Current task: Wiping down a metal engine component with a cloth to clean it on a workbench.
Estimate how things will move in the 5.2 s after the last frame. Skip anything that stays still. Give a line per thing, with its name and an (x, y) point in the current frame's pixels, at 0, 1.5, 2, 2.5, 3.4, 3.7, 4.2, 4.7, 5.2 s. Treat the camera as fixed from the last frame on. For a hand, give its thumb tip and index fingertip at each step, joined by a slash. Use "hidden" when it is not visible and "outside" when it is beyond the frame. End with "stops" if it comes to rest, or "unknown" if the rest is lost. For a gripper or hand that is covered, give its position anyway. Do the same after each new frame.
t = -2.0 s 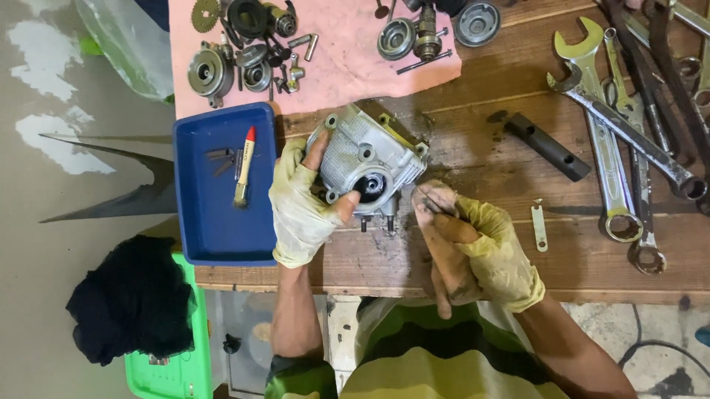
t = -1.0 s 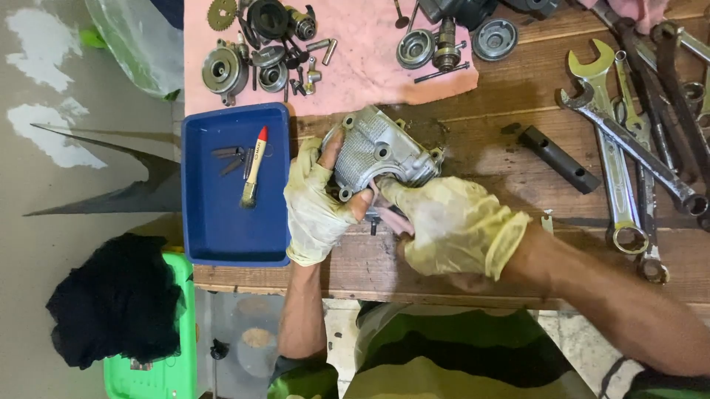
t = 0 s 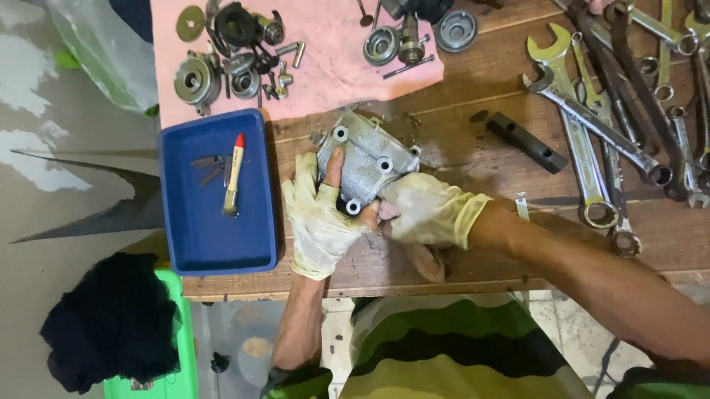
silver metal cylinder head: (368, 162) (378, 168) (375, 165) (377, 166) (377, 166) (379, 169) (381, 165) (388, 160) (381, 163)
dirty pinkish-brown rag: (413, 246) (400, 236) (385, 228) (400, 230) (404, 241) (399, 245) (434, 227) (427, 217) (387, 209)
left hand: (380, 205)/(343, 149) (378, 144)/(359, 99) (373, 139)/(359, 100) (370, 135)/(359, 100) (364, 132)/(359, 100) (363, 132)/(360, 100) (369, 127)/(365, 98) (365, 127)/(363, 99) (366, 135)/(361, 102)
right hand: (381, 233)/(394, 219) (388, 240)/(389, 201) (385, 238)/(396, 221) (391, 238)/(399, 215) (394, 232)/(389, 201) (390, 223)/(388, 192) (466, 188)/(448, 187) (419, 215)/(407, 209) (389, 246)/(384, 227)

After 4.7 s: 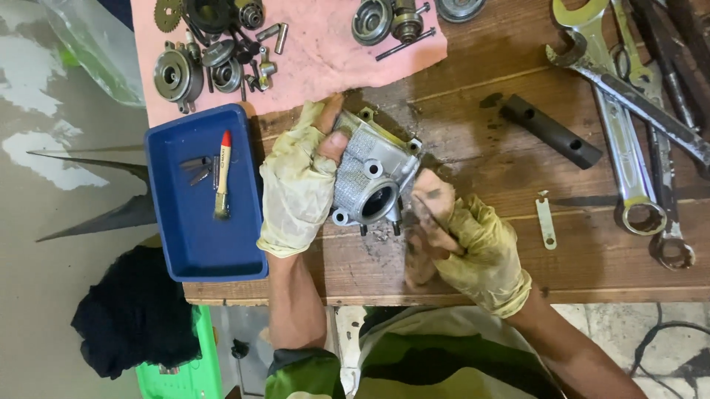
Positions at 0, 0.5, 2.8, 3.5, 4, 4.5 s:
dirty pinkish-brown rag: (426, 225) (380, 216) (380, 230) (390, 239) (400, 270) (374, 235)
right hand: (416, 224)/(404, 214) (382, 259)/(379, 235) (391, 242)/(394, 218) (396, 235)/(385, 215) (378, 251)/(384, 245) (381, 230)/(379, 208)

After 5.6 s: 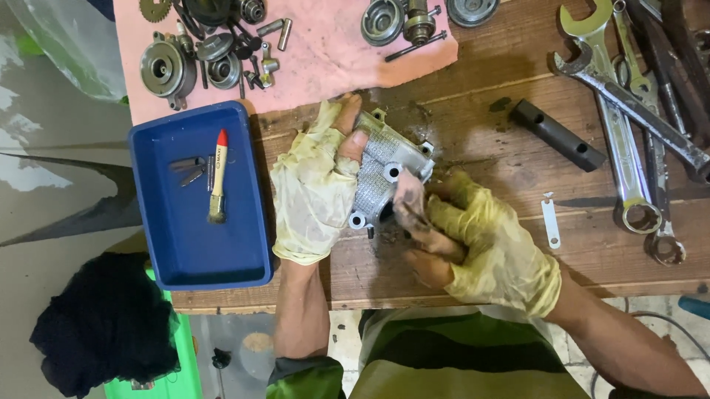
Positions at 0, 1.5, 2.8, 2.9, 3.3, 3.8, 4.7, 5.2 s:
dirty pinkish-brown rag: (419, 222) (422, 237) (411, 253) (411, 250) (409, 258) (411, 248) (402, 255) (416, 245)
small flat silver wrench: (550, 223) (538, 209) hidden hidden hidden hidden hidden (405, 205)
right hand: (410, 245)/(414, 213) (548, 230)/(558, 223) (406, 225)/(403, 217) (394, 211)/(404, 221) (402, 227)/(390, 220) (418, 203)/(407, 210) (401, 225)/(389, 216) (424, 208)/(429, 192)

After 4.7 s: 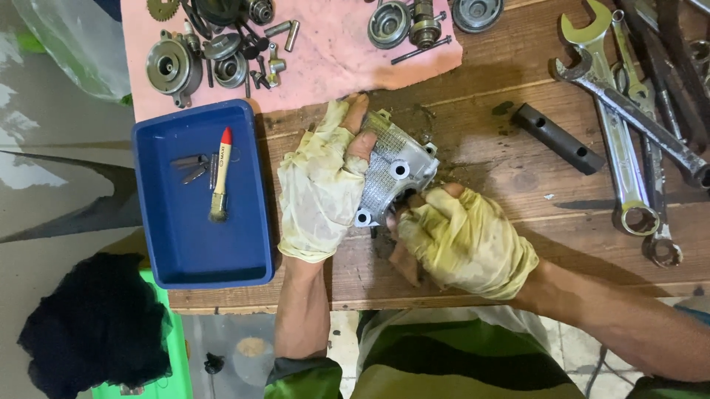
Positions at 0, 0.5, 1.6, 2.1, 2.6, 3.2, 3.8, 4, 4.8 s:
dirty pinkish-brown rag: (406, 255) (420, 246) (425, 245) (420, 241) (434, 247) (428, 262) (443, 275) (447, 279) (439, 285)
small flat silver wrench: hidden (410, 205) hidden (480, 176) stops
left hand: (369, 137)/(362, 97) (370, 136)/(363, 97) (367, 136)/(357, 99) (367, 134)/(359, 95) (365, 133)/(336, 76) (428, 283)/(417, 250) (468, 299)/(464, 306) (475, 299)/(474, 302) (444, 291)/(444, 270)
right hand: (406, 225)/(394, 216) (429, 209)/(434, 193) (496, 189)/(459, 186) (433, 211)/(439, 168) (446, 258)/(424, 216) (458, 287)/(444, 262) (482, 284)/(474, 278) (477, 290)/(467, 269) (468, 289)/(464, 250)

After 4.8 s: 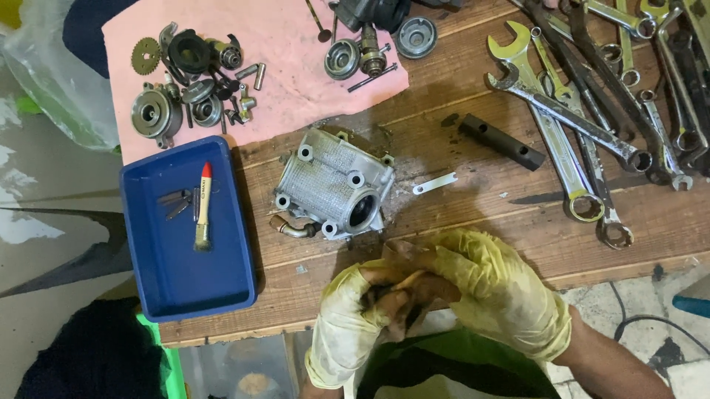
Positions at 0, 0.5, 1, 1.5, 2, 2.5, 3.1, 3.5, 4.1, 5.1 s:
dirty pinkish-brown rag: (404, 288) (395, 296) (378, 280) (380, 278) (377, 279) (368, 277) (337, 288) (384, 280) (391, 255) (346, 258)
left hand: (404, 291)/(402, 271) (398, 306)/(388, 292) (338, 257)/(335, 247) (331, 252)/(332, 242) (329, 260)/(329, 247) (314, 240)/(315, 233) (291, 281)/(288, 265) (372, 278)/(362, 268) (382, 269)/(379, 275) (307, 217)/(284, 184)
right hand: (417, 284)/(404, 247) (414, 287)/(401, 271) (501, 184)/(526, 137) (502, 182)/(529, 146) (429, 205)/(427, 167) (390, 211)/(393, 163) (396, 225)/(392, 205) (376, 281)/(363, 258) (371, 209)/(390, 236) (341, 250)/(356, 229)

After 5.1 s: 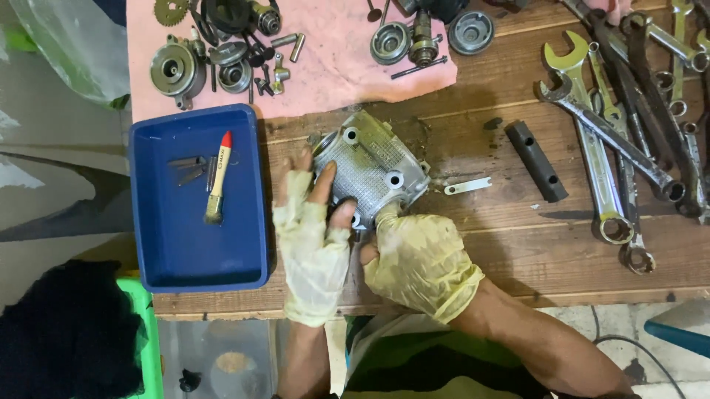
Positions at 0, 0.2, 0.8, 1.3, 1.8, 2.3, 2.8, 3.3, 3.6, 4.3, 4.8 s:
dirty pinkish-brown rag: (368, 249) (378, 234) (378, 237) (370, 246) (372, 242) (397, 269) (379, 247) (375, 242) (386, 262) (391, 261) (399, 250)
right hand: (371, 241)/(388, 222) (372, 248)/(388, 219) (387, 248)/(391, 204) (379, 255)/(388, 210) (379, 246)/(391, 204) (420, 276)/(419, 234) (388, 252)/(390, 214) (385, 253)/(385, 223) (383, 241)/(377, 224) (414, 260)/(407, 213) (403, 254)/(394, 216)

